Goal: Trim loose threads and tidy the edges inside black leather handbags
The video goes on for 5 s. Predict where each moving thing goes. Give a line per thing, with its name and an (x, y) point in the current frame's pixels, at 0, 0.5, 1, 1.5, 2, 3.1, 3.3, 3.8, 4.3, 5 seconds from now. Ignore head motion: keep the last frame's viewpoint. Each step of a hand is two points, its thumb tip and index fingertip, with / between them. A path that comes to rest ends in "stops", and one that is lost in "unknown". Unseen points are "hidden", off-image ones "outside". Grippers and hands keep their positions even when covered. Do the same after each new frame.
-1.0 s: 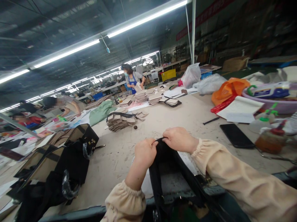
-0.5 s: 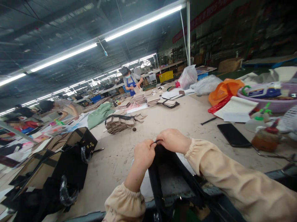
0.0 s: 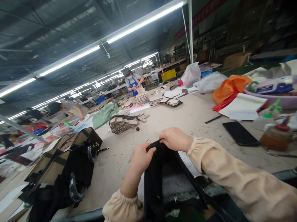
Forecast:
black leather handbag: (166, 178) (168, 177) (170, 179) (170, 175) (172, 176) (168, 162) (167, 164) (167, 171) (170, 170) (167, 160)
left hand: (154, 148)/(155, 148) (153, 146)/(152, 151) (152, 144)/(150, 149) (151, 147)/(150, 156) (153, 144)/(151, 153) (155, 142)/(155, 146) (156, 143)/(156, 146) (158, 145)/(156, 145) (162, 139)/(158, 145) (168, 136)/(167, 141)
right hand: (161, 140)/(163, 142) (161, 140)/(162, 142) (160, 140)/(159, 140) (181, 142)/(175, 135) (182, 146)/(175, 139) (181, 148)/(174, 142) (181, 149)/(175, 143) (181, 150)/(175, 144) stops

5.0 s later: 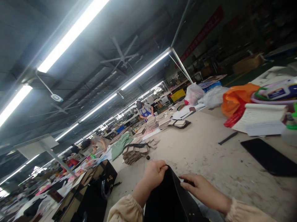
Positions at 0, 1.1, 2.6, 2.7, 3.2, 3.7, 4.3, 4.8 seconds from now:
black leather handbag: (168, 197) outside (169, 197) (170, 197) (168, 199) stops
left hand: (166, 167)/(167, 172) (167, 168)/(171, 170) (152, 168)/(153, 171) (153, 169)/(152, 172) (155, 171)/(156, 172) (154, 167)/(156, 171) (146, 181)/(140, 189) (146, 182)/(140, 193)
right hand: (182, 183)/(178, 178) (181, 180)/(177, 174) (193, 178)/(187, 174) (193, 177)/(189, 175) (192, 178)/(191, 180) (186, 179)/(177, 168) (179, 175)/(176, 175) (178, 176)/(176, 175)

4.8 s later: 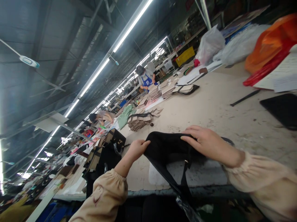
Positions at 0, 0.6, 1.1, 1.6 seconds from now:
black leather handbag: (172, 154) (167, 159) (166, 157) (166, 163)
left hand: (150, 143)/(145, 151) (147, 145)/(145, 154) (147, 143)/(148, 143) (148, 216)/(153, 189)
right hand: (183, 136)/(180, 136) (185, 152)/(183, 141) (193, 165)/(187, 147) (194, 178)/(193, 168)

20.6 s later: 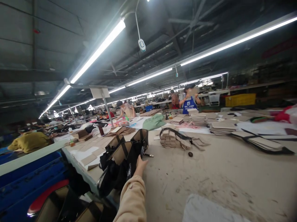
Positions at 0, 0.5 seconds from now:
left hand: (146, 155)/(143, 154) (147, 138)/(148, 139)

